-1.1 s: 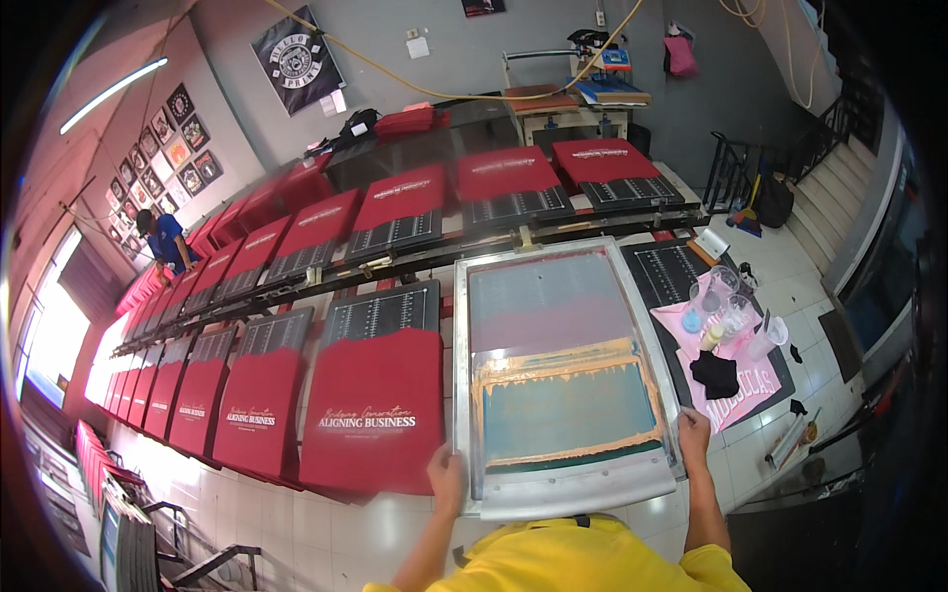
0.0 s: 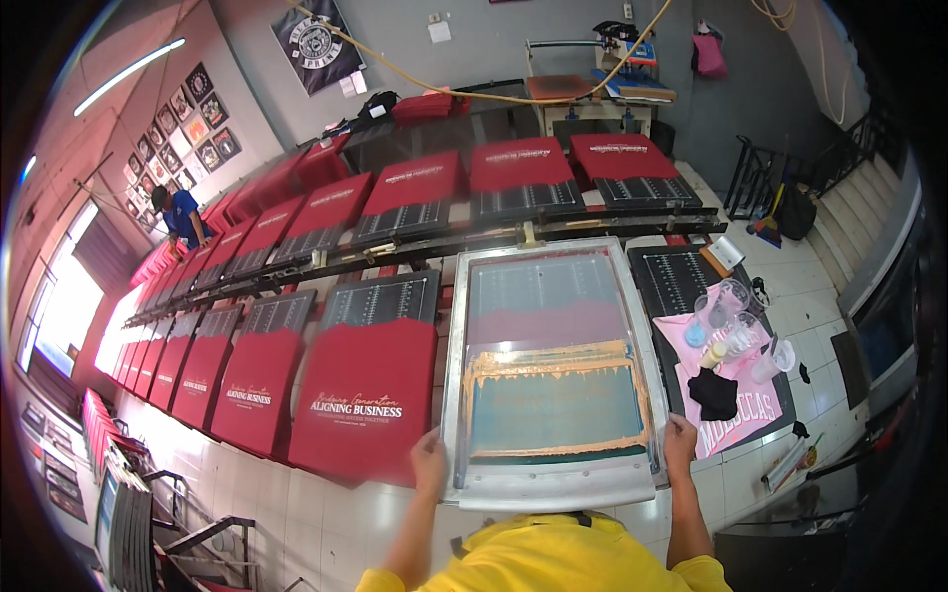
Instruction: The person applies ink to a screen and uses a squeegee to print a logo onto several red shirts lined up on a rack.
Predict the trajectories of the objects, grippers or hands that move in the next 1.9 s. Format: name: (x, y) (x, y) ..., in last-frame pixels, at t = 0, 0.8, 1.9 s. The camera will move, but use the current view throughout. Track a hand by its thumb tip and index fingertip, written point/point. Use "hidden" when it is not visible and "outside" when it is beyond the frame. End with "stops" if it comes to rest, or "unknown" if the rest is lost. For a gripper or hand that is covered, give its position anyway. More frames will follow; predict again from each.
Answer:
silver-handled squeegee: (558, 484) (556, 486) (556, 444)
left hand: (440, 442)/(442, 430) (438, 438)/(437, 427) (553, 504)/(571, 514)
right hand: (670, 423)/(671, 415) (669, 426)/(672, 418) (595, 458)/(588, 442)

